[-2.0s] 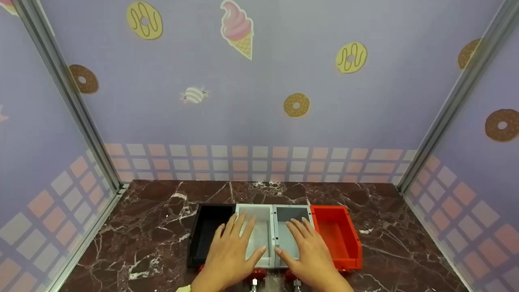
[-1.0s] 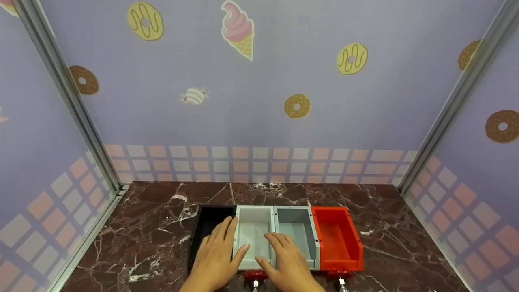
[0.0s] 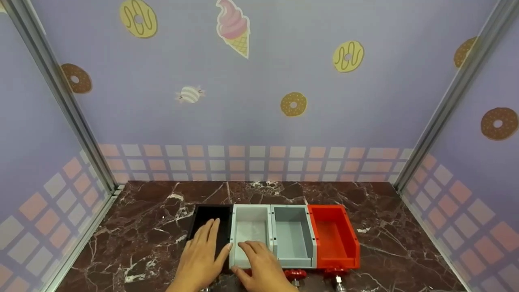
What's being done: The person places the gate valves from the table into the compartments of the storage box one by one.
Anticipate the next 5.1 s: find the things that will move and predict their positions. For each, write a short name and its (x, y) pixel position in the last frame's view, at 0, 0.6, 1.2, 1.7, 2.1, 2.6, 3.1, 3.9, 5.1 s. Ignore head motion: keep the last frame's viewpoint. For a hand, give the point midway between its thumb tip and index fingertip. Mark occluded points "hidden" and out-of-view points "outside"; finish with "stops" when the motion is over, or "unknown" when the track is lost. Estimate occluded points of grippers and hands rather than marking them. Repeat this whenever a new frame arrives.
left hand: (222, 228) (214, 226) (207, 227) (204, 228) (199, 229) (191, 233) (187, 236) (187, 238) (188, 240)
right hand: (232, 252) (221, 257) (210, 269) (205, 273) (202, 277) (200, 279) (197, 279) stops

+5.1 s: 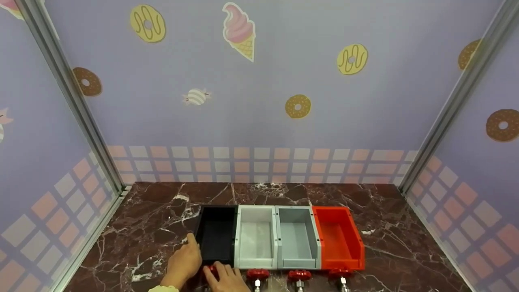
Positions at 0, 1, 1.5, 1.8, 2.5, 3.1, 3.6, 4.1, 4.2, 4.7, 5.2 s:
metal gate valve with red handwheel: (210, 280) (211, 280) (213, 278) (211, 277) (213, 272) (214, 265) (214, 259) (214, 251) (214, 249) (217, 242) (217, 239)
right hand: (200, 278) (205, 271) (207, 271) (207, 268) (211, 266) (210, 262) (210, 256) (213, 248) (212, 246) (215, 239) (215, 235)

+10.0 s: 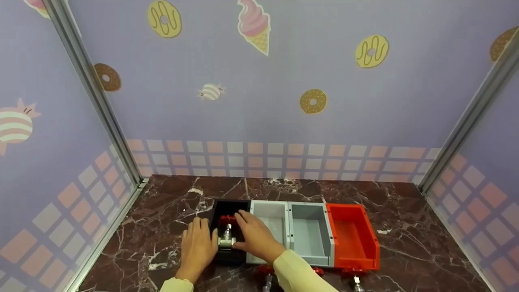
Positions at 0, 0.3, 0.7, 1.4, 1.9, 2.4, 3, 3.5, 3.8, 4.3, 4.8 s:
left hand: (210, 222) (218, 223) (227, 225) (241, 229) (245, 232) stops

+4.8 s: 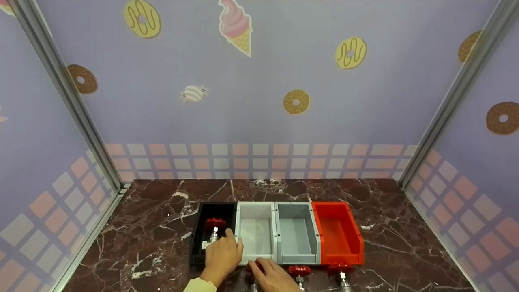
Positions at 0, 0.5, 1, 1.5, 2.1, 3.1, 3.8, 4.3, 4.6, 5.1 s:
metal gate valve with red handwheel: (255, 277) (255, 274) (254, 262) (253, 253) (252, 245) (254, 236) stops
right hand: (246, 273) (251, 262) (249, 260) (251, 249) (251, 241) (253, 232) (252, 228) stops

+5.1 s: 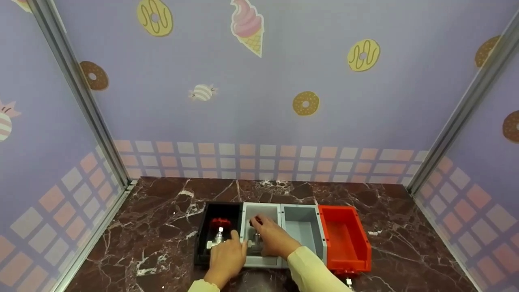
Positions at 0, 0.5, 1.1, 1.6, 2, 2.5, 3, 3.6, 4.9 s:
left hand: (240, 237) (240, 237) (239, 237) (239, 237) (242, 230) (251, 232) (263, 237) (274, 236) (282, 240)
right hand: (254, 231) (254, 231) (253, 232) (252, 230) (257, 230) (266, 235) (281, 246) (294, 262) (293, 280)

